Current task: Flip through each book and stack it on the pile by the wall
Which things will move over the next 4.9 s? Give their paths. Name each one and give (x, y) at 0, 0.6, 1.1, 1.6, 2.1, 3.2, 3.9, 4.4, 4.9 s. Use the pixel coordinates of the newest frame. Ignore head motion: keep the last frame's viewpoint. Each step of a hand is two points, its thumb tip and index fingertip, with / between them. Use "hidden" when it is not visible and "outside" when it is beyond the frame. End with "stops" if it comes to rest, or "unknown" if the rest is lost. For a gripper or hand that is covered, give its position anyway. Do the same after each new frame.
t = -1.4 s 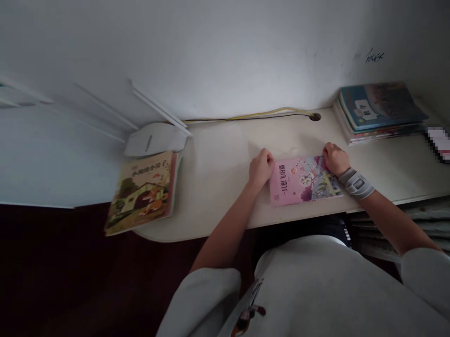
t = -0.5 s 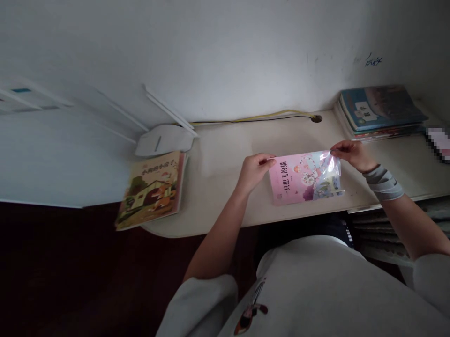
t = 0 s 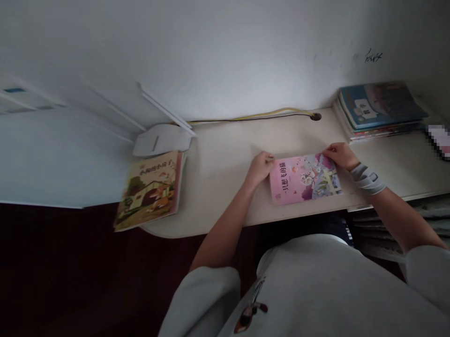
pink picture book: (304, 178) (304, 180) (307, 180) (306, 180) (307, 185) outside (412, 93) (388, 92) (398, 90)
left hand: (275, 162)/(275, 160) (298, 165)/(291, 162) (297, 154)/(292, 159) (304, 199)/(305, 197) (304, 189)/(292, 188) (329, 140)/(333, 139) (368, 105)/(361, 86) (353, 108)/(342, 100) (345, 107)/(338, 100)
right hand: (322, 152)/(325, 157) (310, 161)/(306, 160) (309, 153)/(306, 146) (326, 193)/(324, 192) (318, 180)/(310, 178) (388, 146)/(374, 143) (407, 87)/(409, 84) (384, 90)/(383, 91) (392, 84)/(389, 85)

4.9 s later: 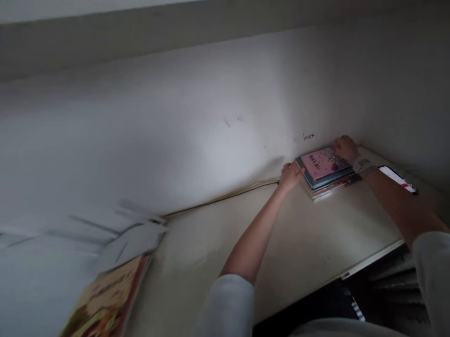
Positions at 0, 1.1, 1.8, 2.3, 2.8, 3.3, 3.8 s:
cream picture book with a house on the cover: (105, 301) (105, 301) (105, 301) (105, 301) (105, 301) (117, 312) (145, 252)
left hand: (302, 172)/(297, 165) (161, 260)/(181, 248) (215, 276)/(213, 255) (267, 246)/(265, 224) (280, 268)/(269, 240) (145, 301)/(119, 302) (70, 313)/(83, 309)
right hand: (333, 146)/(333, 145) (282, 235)/(281, 224) (284, 296)/(278, 270) (281, 237)/(285, 215) (297, 246)/(292, 222) (302, 224)/(299, 213) (297, 231)/(296, 214)

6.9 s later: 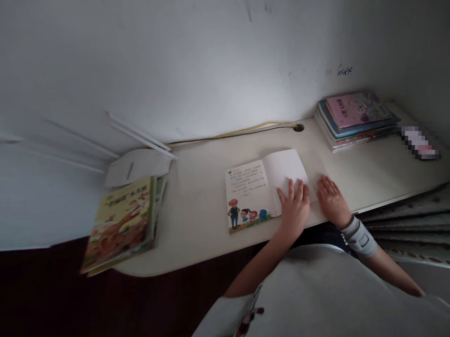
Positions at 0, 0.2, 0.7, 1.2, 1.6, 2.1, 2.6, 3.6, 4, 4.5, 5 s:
cream picture book with a house on the cover: (269, 190) (270, 191) (271, 192) (271, 191) (268, 190) (277, 196) (277, 197) (277, 200) (279, 198) (282, 196) (284, 194)
left hand: (306, 198)/(307, 187) (307, 198)/(309, 186) (308, 202)/(311, 188) (310, 198)/(311, 186) (310, 193)/(312, 181) (319, 208)/(321, 194) (246, 203)/(236, 189) (240, 198)/(248, 196) (277, 187)/(267, 167) (314, 185)/(303, 164) unknown
right hand: (319, 192)/(317, 182) (320, 193)/(317, 181) (321, 193)/(318, 182) (327, 192)/(320, 178) (327, 190)/(322, 175) (326, 189)/(324, 174) (296, 200)/(295, 181) (283, 209)/(283, 181) (279, 209)/(279, 181) (312, 173)/(314, 158) (311, 172)/(312, 157)

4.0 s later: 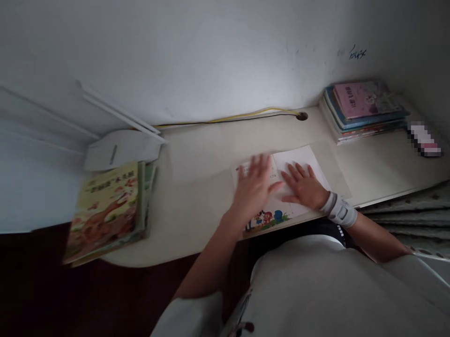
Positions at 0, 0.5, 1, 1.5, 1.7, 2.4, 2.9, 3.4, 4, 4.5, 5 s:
cream picture book with a house on the cover: (280, 190) (282, 188) (284, 186) (289, 181) (287, 181) (291, 182) (292, 183) (300, 181) (301, 183) (285, 186) (270, 189)
left hand: (280, 179)/(269, 157) (316, 178)/(306, 156) unknown
right hand: (280, 202)/(281, 173) (315, 166)/(317, 150) (313, 165)/(315, 149) (316, 165)/(310, 156) (312, 166)/(306, 158) (281, 209)/(273, 183) (281, 225)/(270, 195) (291, 219)/(279, 197) (343, 153)/(338, 147) unknown

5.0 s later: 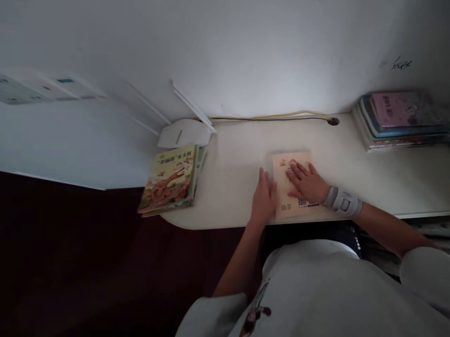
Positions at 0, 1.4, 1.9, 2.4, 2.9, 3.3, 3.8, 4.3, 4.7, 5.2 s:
cream picture book with a house on the cover: (294, 184) (301, 185) (351, 173) (344, 177) (346, 176) (347, 174) (345, 177) (347, 175) (347, 174) (336, 175)
left hand: (275, 185)/(266, 169) (270, 190)/(268, 175) (272, 187)/(268, 176) (321, 198)/(313, 177) (322, 201)/(313, 178) (323, 200)/(315, 180) (334, 207)/(327, 183) (334, 207)/(327, 183) (336, 208)/(329, 184) (309, 200)/(304, 180)
right hand: (289, 193)/(287, 173) (267, 195)/(274, 189) (363, 162)/(358, 154) (320, 188)/(314, 171) (322, 172)/(317, 159) (332, 172)/(329, 157) (362, 187)/(363, 170) (370, 185)/(370, 166) (347, 191)/(355, 159) (307, 201)/(298, 176)

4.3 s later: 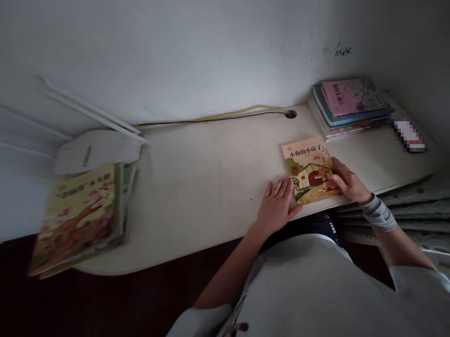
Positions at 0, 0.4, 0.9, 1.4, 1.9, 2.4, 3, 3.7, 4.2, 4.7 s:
cream picture book with a house on the cover: (311, 169) (307, 170) (293, 174) (303, 172) (295, 175) (302, 174) (302, 174) (302, 175) (299, 176) (295, 177)
left hand: (301, 205)/(292, 182) (303, 207)/(294, 182) (275, 204)/(268, 183) (271, 198)/(263, 183) (272, 199)/(262, 183) (273, 199)/(261, 183) (273, 197)/(259, 179) stops
right hand: (331, 177)/(330, 158) (306, 189)/(311, 155) (266, 210)/(253, 183) (278, 186)/(269, 171) (268, 185)/(259, 171) (267, 164)/(268, 146) (272, 166)/(273, 152) (270, 170)/(271, 160) (270, 158)/(263, 145) (274, 202)/(272, 171)

